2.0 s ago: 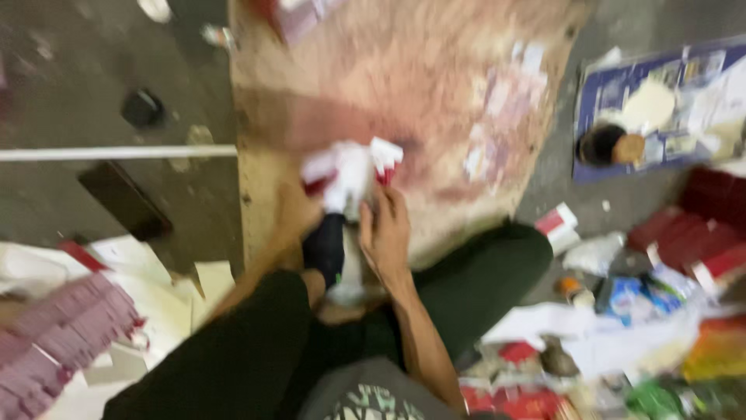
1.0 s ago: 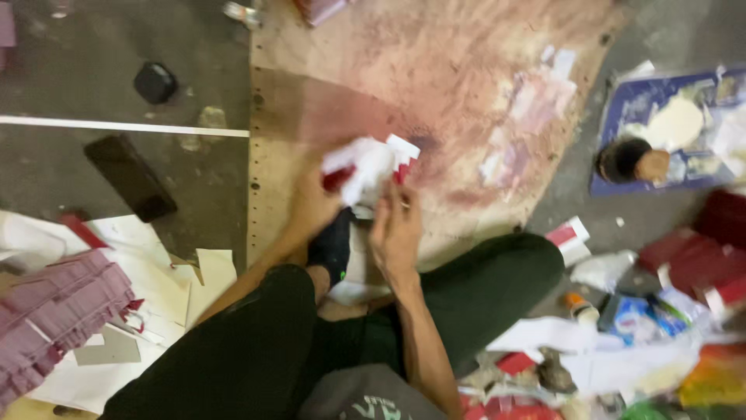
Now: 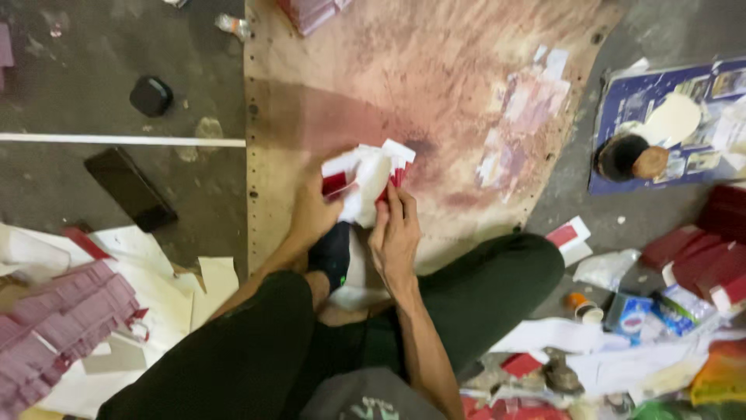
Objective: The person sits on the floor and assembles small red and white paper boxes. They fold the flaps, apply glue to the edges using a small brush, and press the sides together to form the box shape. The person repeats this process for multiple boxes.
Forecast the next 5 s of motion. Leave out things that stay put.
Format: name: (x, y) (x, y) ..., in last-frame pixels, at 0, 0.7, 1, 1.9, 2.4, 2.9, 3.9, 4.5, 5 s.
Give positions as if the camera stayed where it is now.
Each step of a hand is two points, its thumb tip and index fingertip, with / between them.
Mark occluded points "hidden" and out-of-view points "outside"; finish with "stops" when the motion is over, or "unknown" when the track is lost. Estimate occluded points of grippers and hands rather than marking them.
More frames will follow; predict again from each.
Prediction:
first stack of red and white box blanks: (367, 175) (366, 182) (361, 174) (332, 191) (338, 185) (330, 198) (346, 195) (340, 208) (330, 185)
left hand: (341, 182)/(330, 163) (330, 175)/(315, 158) (340, 191)/(324, 167) (312, 184)/(306, 180) (307, 188)/(296, 161) (310, 197)/(298, 171) (328, 194)/(316, 169) (310, 195)/(302, 173) (324, 201)/(310, 199)
right hand: (379, 206)/(384, 184) (391, 205)/(397, 191) (380, 201)/(376, 192) (340, 232)/(349, 211) (348, 221)/(356, 197) (340, 232)/(350, 210) (360, 239)/(361, 216) (354, 243)/(357, 222) (350, 240)/(356, 218)

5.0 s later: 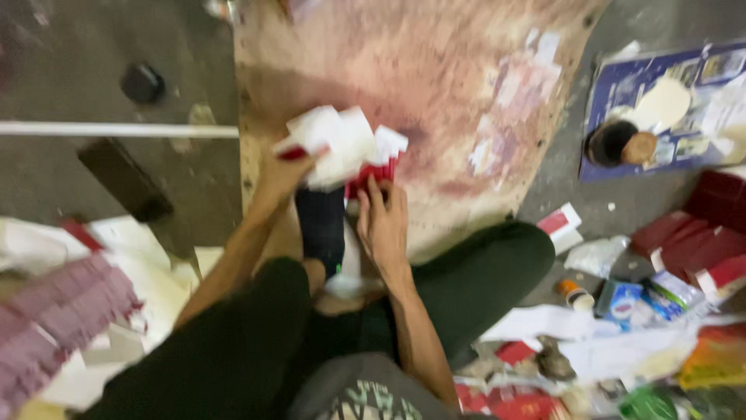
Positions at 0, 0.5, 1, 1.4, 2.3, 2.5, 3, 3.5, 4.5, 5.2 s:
first stack of red and white box blanks: (345, 149) (370, 152) (393, 142) (390, 137) (402, 138) (406, 135) (398, 140) (411, 127) (412, 127) (379, 143)
left hand: (338, 167)/(325, 165) (349, 153)/(332, 153) (359, 144)/(348, 139) (361, 129)/(346, 127) (400, 165)/(380, 121) (386, 145)/(381, 119) (391, 157)/(402, 128) (383, 162)/(385, 104) (342, 120)/(342, 98) (387, 142)/(393, 130)
right hand: (364, 199)/(371, 178) (370, 185)/(377, 167) (398, 173)/(400, 157) (401, 160)/(403, 145) (413, 157)/(422, 167) (410, 155)/(417, 148) (408, 159)/(412, 125) (404, 100)/(398, 118) (409, 155)/(439, 110) (408, 137)/(402, 123)

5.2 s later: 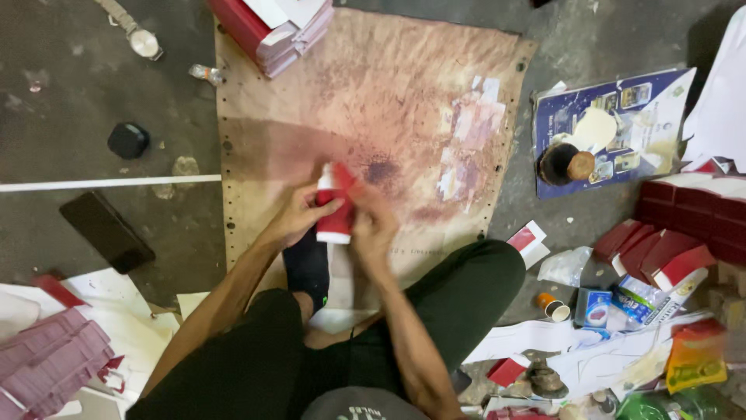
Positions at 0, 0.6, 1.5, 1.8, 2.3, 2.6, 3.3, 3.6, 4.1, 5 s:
first stack of red and white box blanks: (336, 204) (358, 200) (356, 186) (339, 206) (336, 185) (333, 198) (329, 205) (340, 204) (320, 213) (352, 187)
left hand: (343, 202)/(349, 191) (362, 216)/(355, 157) (343, 199)/(352, 181) (340, 208)/(339, 177) (343, 223)/(308, 153) (336, 204)/(318, 167) (331, 202)/(322, 178) (318, 195)/(321, 187) (325, 215)/(319, 195) (353, 182)/(344, 167)
right hand: (363, 197)/(355, 185) (406, 204)/(384, 166) (371, 205)/(398, 178) (368, 187)/(370, 170) (363, 221)/(369, 169) (353, 228)/(392, 180) (337, 224)/(381, 193) (340, 219)/(365, 183) (336, 221)/(340, 190) (425, 187)/(402, 189)

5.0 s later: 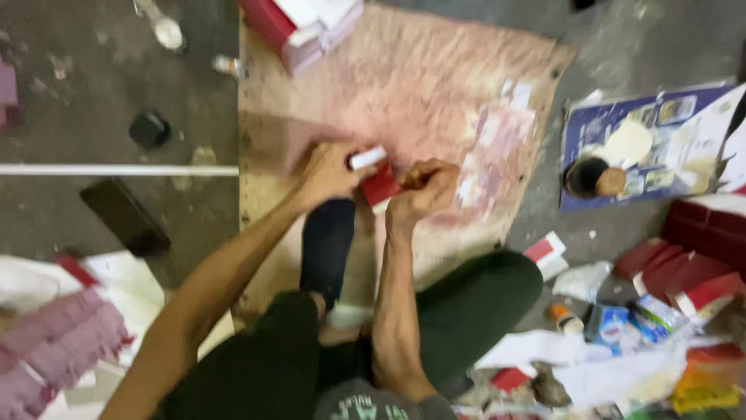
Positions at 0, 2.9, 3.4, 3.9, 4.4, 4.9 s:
first stack of red and white box blanks: (374, 177) hidden (559, 21) stops
second stack of red and white box blanks: (308, 9) (308, 9) (308, 9) outside (396, 184) (388, 189)
right hand: (450, 182)/(426, 183) (549, 57)/(580, 42) (466, 47)/(481, 23) unknown

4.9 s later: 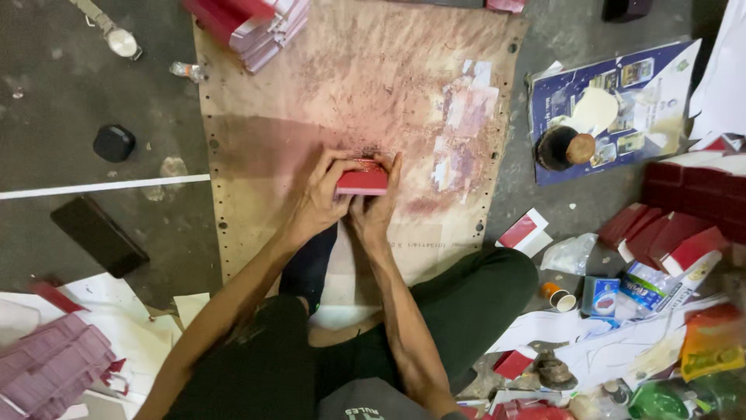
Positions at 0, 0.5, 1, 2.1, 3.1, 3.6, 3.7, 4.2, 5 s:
second stack of red and white box blanks: (362, 178) (357, 183) (358, 189) (377, 195) (403, 187) (396, 173) (394, 175) (390, 174) (396, 182)
round glue brush with wooden handle: (567, 148) (567, 148) (567, 148) (567, 148) (567, 148) (567, 148) (567, 148) (567, 148) (567, 170)
left hand: (349, 186)/(356, 163) (344, 171)/(348, 148) (360, 193)/(362, 189) (362, 206)/(353, 191) (385, 200)/(386, 176) (363, 214)/(391, 196) (359, 215)/(389, 199) (358, 217)/(386, 203) (389, 211)/(388, 205)
right hand: (356, 180)/(393, 149) (355, 178)/(366, 161) (381, 207)/(381, 200) (383, 202)/(390, 201) (398, 196)/(412, 190) (400, 189)/(435, 175) (404, 187)/(437, 169) (397, 190)/(438, 160) (573, 159)/(604, 156)

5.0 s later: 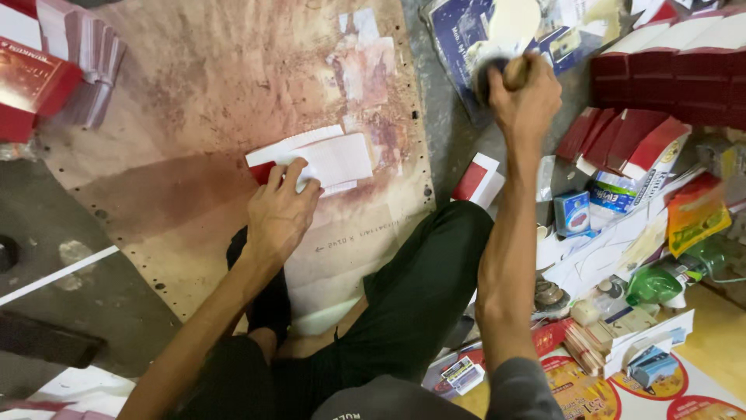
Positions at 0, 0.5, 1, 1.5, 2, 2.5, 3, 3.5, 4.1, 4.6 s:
round glue brush with wooden handle: (505, 77) (496, 93) (379, 179) (337, 174) (382, 161) (504, 75) (355, 165) (330, 174) (366, 136) (357, 169)
left hand: (317, 195)/(314, 189) (319, 192)/(315, 183) (311, 193)/(285, 138) (308, 193)/(287, 141) (300, 193)/(326, 170) (300, 193)/(310, 153) (302, 189)/(277, 132) (306, 191)/(278, 134) (296, 183)/(320, 162) (298, 186)/(325, 161)
right hand: (506, 63)/(539, 48) (488, 86)/(510, 74) (352, 178)/(373, 146) (326, 166)/(343, 140) (387, 155)/(392, 134) (498, 73)/(514, 77) (333, 162)/(356, 137) (316, 159)/(333, 134) (362, 147)/(371, 123) (340, 159)/(358, 136)

